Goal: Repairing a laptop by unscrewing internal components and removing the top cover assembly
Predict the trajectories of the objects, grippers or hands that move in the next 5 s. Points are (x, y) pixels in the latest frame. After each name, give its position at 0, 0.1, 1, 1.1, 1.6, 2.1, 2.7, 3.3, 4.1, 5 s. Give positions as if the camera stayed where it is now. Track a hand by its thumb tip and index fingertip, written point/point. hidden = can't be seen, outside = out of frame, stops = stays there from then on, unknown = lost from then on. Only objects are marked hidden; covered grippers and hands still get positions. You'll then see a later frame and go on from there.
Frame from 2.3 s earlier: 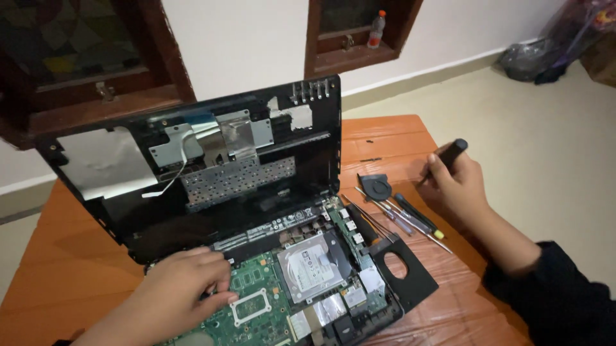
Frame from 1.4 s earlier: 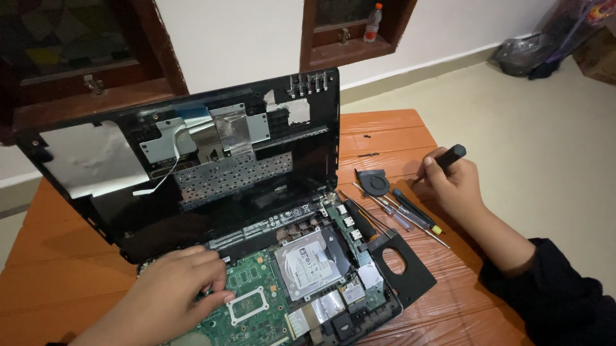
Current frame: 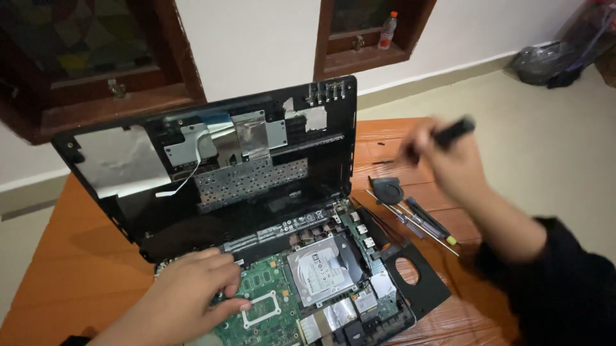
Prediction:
black-handled screwdriver: (438, 140) (419, 182) (391, 206) (391, 207) (398, 267) (376, 332) (367, 314) (364, 310) (404, 256) (401, 269)
left hand: (246, 305)/(226, 298) (247, 308)/(223, 300) (247, 308)/(225, 299) (246, 308)/(224, 298) (246, 313)/(237, 293) (325, 266)/(334, 256) (334, 255)/(350, 245) (332, 261)/(341, 253) (334, 264)/(335, 262) (336, 263)/(330, 263)
right hand: (414, 138)/(417, 145) (397, 185)/(391, 190) (380, 203)/(376, 217) (380, 204)/(375, 221) (370, 278)/(374, 271) (351, 332)/(354, 313) (347, 331)/(349, 311) (346, 332)/(348, 312) (382, 256)/(380, 262) (376, 265)/(380, 269)

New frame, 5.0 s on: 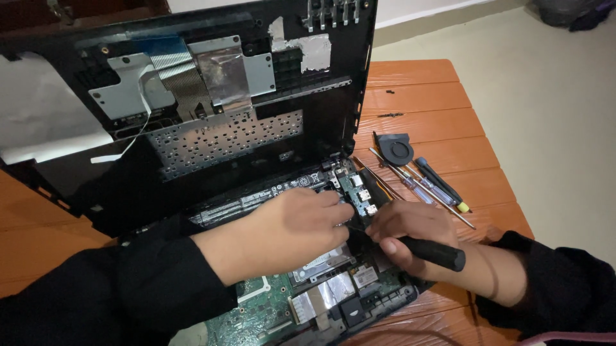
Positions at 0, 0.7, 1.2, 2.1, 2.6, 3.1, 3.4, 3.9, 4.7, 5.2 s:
black-handled screwdriver: (412, 247) (414, 254) (417, 252) (413, 255) (415, 256) (414, 262) (413, 267) (421, 251) (414, 258) (424, 257)
left hand: (334, 238)/(328, 238) (334, 238)/(330, 238) (334, 237)/(327, 237) (328, 238)/(327, 237) (317, 238)/(318, 237) (324, 233)/(346, 217) (323, 234)/(339, 225) (320, 235)/(320, 235) (324, 236)/(320, 235) (325, 232)/(351, 213)
right hand: (382, 242)/(385, 245) (382, 244)/(389, 253) (385, 243)/(389, 252) (380, 246)/(388, 254) (382, 245)/(389, 254) (379, 249)/(386, 258) (378, 254)/(383, 259) (387, 247)/(386, 240) (379, 245)/(386, 254) (389, 245)/(397, 255)

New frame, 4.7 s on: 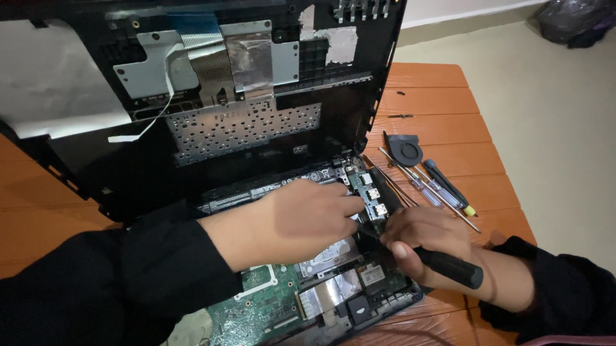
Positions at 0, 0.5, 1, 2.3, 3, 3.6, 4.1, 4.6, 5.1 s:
black-handled screwdriver: (427, 258) (438, 257) (467, 260) (459, 251) (446, 251) (415, 233) (410, 236) (419, 245) (443, 290)
left hand: (335, 233)/(331, 232) (337, 228)/(364, 211) (335, 227)/(353, 218) (343, 230)/(361, 219) (337, 234)/(342, 228) (319, 242)/(323, 229) (313, 261)/(320, 236) (321, 293)/(330, 252) (324, 292)/(328, 247)
right hand: (393, 244)/(398, 253) (403, 244)/(410, 254) (441, 252)/(440, 256) (428, 244)/(423, 244) (414, 248)/(414, 250) (388, 229)/(385, 234) (383, 234)/(383, 235) (390, 244)/(390, 245) (420, 315)/(395, 273)

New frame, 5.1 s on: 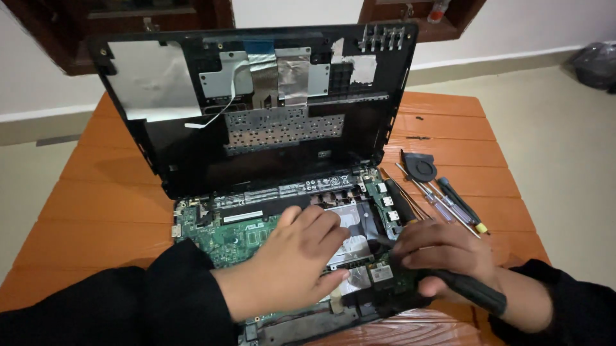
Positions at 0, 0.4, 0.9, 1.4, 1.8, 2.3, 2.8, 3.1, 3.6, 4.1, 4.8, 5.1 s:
black-handled screwdriver: (447, 278) (434, 264) (433, 261) (435, 262) (423, 256) (435, 263) (422, 258) stops
left hand: (340, 274)/(347, 235) (342, 272)/(347, 233) (342, 272)/(359, 228) (353, 274)/(362, 225) (356, 277)/(361, 222) (351, 276)/(358, 223) (359, 282)/(355, 229) (353, 280)/(355, 246) (360, 283)/(358, 215) (360, 279)/(359, 218) (356, 283)/(349, 238) (354, 283)/(353, 246)
right hand: (424, 296)/(404, 263) (406, 267)/(400, 255) (403, 262)/(400, 253) (405, 261)/(403, 252) (394, 254)/(396, 251) (405, 258)/(402, 251) (394, 252)/(401, 253) (394, 247)/(398, 248) stops

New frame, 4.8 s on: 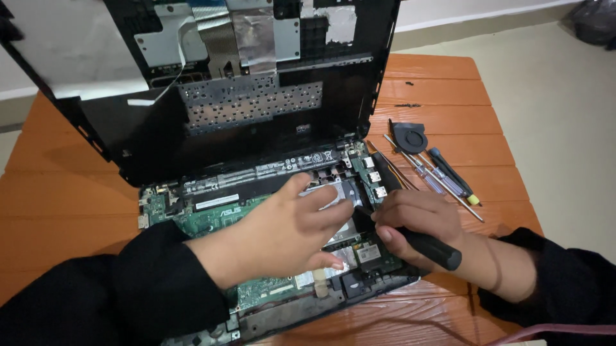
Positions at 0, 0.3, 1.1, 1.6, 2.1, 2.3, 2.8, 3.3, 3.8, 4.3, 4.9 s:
black-handled screwdriver: (410, 238) (410, 235) (409, 237) (391, 159) (390, 169) (389, 166) (400, 157) (417, 141) (400, 143) (400, 148) (414, 135)
left hand: (340, 266)/(333, 218) (338, 266)/(336, 227) (286, 264)/(287, 252) (279, 264)/(291, 248) (281, 265)/(291, 246) (279, 265)/(289, 247) (280, 264)/(291, 249) stops
right hand: (381, 228)/(381, 229) (380, 228)/(383, 229) (378, 231)/(378, 233) (364, 150)/(366, 166) (361, 167)/(369, 177) (359, 169)/(368, 172) (369, 169)/(378, 157) (392, 145)/(397, 143) (371, 146)/(381, 145) (373, 144)/(375, 148) (391, 142)/(406, 94)

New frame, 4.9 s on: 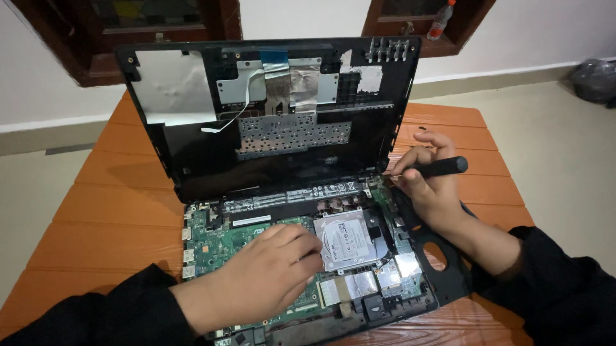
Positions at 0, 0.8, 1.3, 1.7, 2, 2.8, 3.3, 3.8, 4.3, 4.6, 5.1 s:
black-handled screwdriver: (426, 170) (442, 168) (416, 169) (411, 160) (410, 159) (410, 159) (410, 163) (409, 158) (409, 160) (407, 167) (410, 167)
right hand: (407, 175)/(419, 136) (430, 168)/(456, 136) (398, 176)/(429, 137) (396, 175)/(426, 140) (399, 170)/(428, 135) (398, 169)/(428, 133) (420, 167)/(438, 143) (422, 157)/(422, 126) (415, 164)/(428, 122) (401, 171)/(418, 144) (398, 174)/(438, 135)

